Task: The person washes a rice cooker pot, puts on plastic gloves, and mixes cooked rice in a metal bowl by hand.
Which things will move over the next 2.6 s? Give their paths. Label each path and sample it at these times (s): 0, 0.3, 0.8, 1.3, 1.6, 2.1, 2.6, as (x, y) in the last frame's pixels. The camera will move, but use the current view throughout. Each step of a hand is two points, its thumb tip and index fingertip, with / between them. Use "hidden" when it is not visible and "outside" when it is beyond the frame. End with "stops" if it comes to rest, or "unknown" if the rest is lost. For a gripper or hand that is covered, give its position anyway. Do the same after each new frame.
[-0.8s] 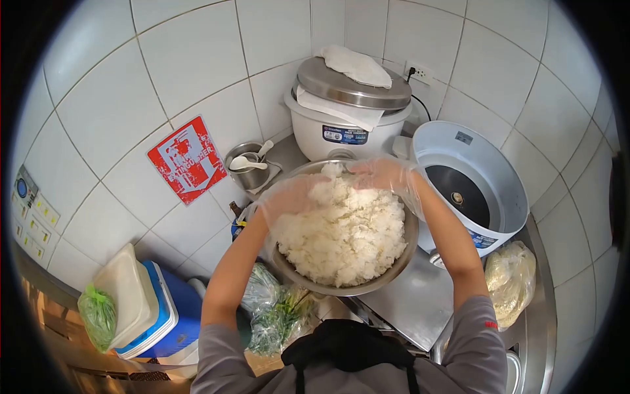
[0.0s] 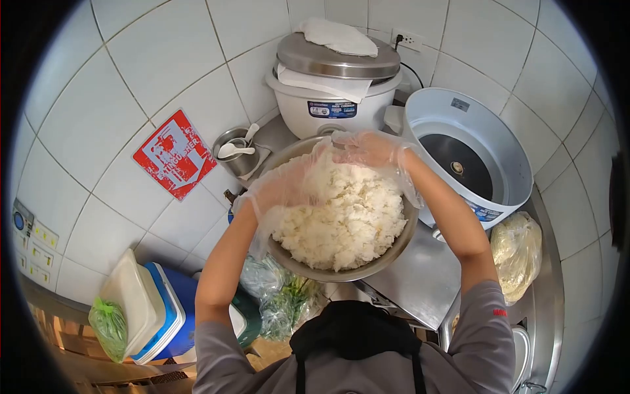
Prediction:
cooked white rice: (341, 215) (332, 204) (343, 209) (331, 212) (323, 213) (319, 205) (330, 199)
left hand: (325, 193)/(324, 153) (366, 249)/(378, 224) (323, 174)/(323, 151) (301, 177)/(299, 151) (302, 162)/(302, 142) (284, 207)/(292, 179) (306, 233)/(329, 209)
right hand: (338, 158)/(341, 145) (370, 185)/(371, 169) (377, 189)/(372, 163) (363, 161)/(342, 151) (341, 154)/(341, 136) (328, 184)/(329, 163) (342, 261)/(322, 248)

